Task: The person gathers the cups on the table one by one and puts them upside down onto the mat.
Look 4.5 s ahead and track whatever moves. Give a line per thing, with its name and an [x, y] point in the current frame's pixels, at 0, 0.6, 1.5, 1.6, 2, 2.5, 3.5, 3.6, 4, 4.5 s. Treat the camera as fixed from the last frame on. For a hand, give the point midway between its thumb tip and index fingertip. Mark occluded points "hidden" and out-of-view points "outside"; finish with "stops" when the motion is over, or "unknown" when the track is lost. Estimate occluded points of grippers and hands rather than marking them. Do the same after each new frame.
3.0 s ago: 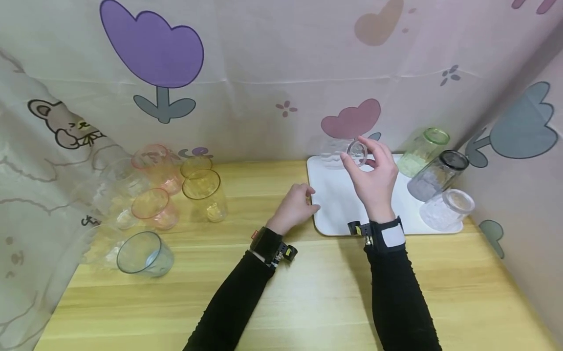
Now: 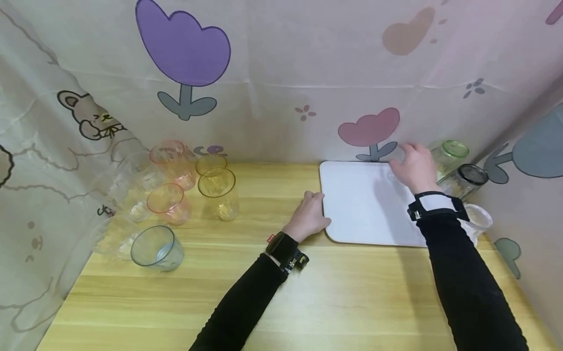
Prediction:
tall yellow glass: [219, 194] [219, 194] [219, 194] [219, 194] [219, 194] [219, 192] [233, 185] [241, 187] [271, 192] [292, 201]
left hand: [330, 208] [327, 180] [240, 180] [230, 185] [218, 192] [226, 195] [237, 186] [244, 187] [266, 190] [288, 199]
right hand: [404, 152] [348, 197] [335, 236] [336, 236] [336, 238] [336, 237] [330, 214] [327, 208] [312, 197] [308, 203]

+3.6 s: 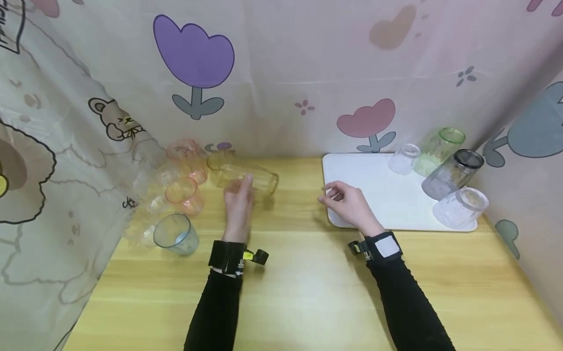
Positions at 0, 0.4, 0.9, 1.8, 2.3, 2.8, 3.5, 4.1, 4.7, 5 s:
tall yellow glass: [246, 176] [271, 179] [291, 187] [323, 172] [381, 156] [411, 164] [410, 173] [409, 174] [418, 173] [418, 173]
left hand: [249, 178] [269, 178] [289, 186] [310, 188] [339, 208] [348, 228] stops
right hand: [326, 195] [311, 184] [307, 189] [346, 168] [404, 145] [429, 144] [428, 153] [427, 155] [427, 146] [401, 160]

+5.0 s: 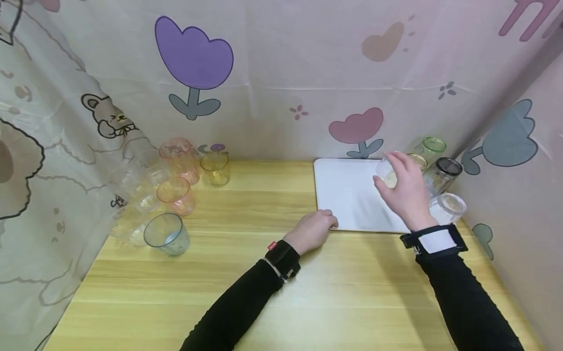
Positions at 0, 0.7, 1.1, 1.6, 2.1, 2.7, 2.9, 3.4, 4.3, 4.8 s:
short yellow glass: [215, 169] [215, 169] [215, 169] [215, 169] [215, 167] [215, 167] [218, 167] [243, 177] [286, 188] [302, 196]
left hand: [338, 230] [305, 213] [258, 185] [219, 174] [215, 169] [215, 168] [222, 169] [239, 175] [281, 186] [296, 192]
right hand: [389, 165] [338, 214] [332, 229] [332, 229] [332, 230] [332, 230] [332, 230] [332, 230] [310, 197] [308, 199]

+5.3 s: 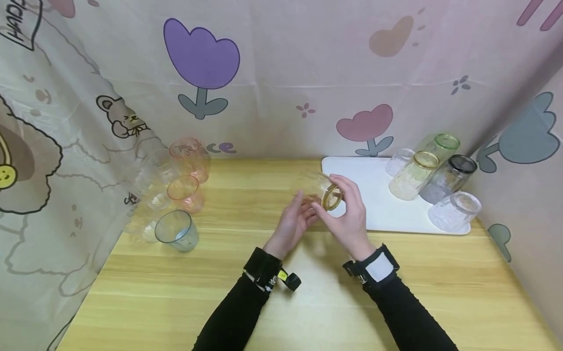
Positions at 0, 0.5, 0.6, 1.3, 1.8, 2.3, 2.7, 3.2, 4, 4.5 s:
short yellow glass: [320, 190] [361, 178] [369, 178] [413, 198] [418, 206] stops
left hand: [315, 193] [343, 218] [345, 222] [345, 229] [345, 229] [345, 229] [345, 229] [335, 218] [262, 202] [190, 204]
right hand: [327, 192] [372, 175] [381, 173] [422, 183] [428, 192] [427, 195] [428, 196] [403, 193] [338, 222] [336, 227]

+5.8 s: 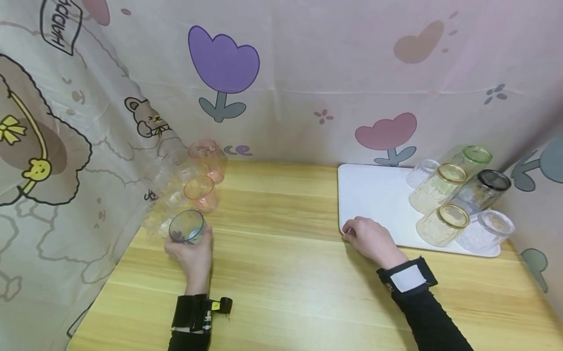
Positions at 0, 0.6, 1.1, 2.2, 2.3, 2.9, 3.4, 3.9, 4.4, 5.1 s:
blue glass cup: [188, 229] [197, 206] [251, 185] [301, 184] [300, 184] [322, 175] [362, 168] [379, 171] [387, 172] [389, 174]
left hand: [191, 232] [201, 207] [250, 181] [306, 183] [308, 184] [325, 193] [353, 229] [351, 238] stops
right hand: [350, 237] [348, 225] [338, 202] [311, 188] [311, 187] [337, 175] [374, 159] [387, 154] [397, 165] [397, 159]

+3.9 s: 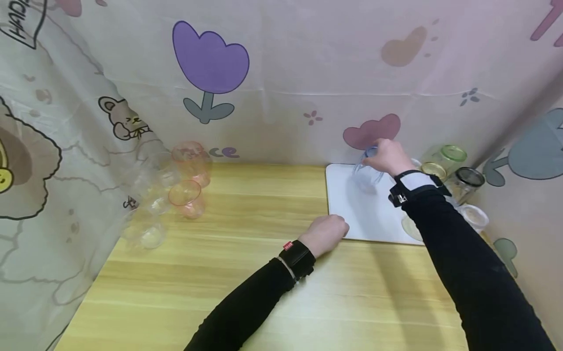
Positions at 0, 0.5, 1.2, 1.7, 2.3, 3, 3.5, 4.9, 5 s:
blue glass cup: [369, 171] [375, 172] [377, 173] [383, 173] stops
left hand: [343, 237] [342, 235] [341, 236] [346, 238] [335, 227] [264, 193] [193, 196] [195, 196] [199, 196]
right hand: [374, 154] [383, 164] [383, 159] [376, 151] [358, 189] [342, 234] stops

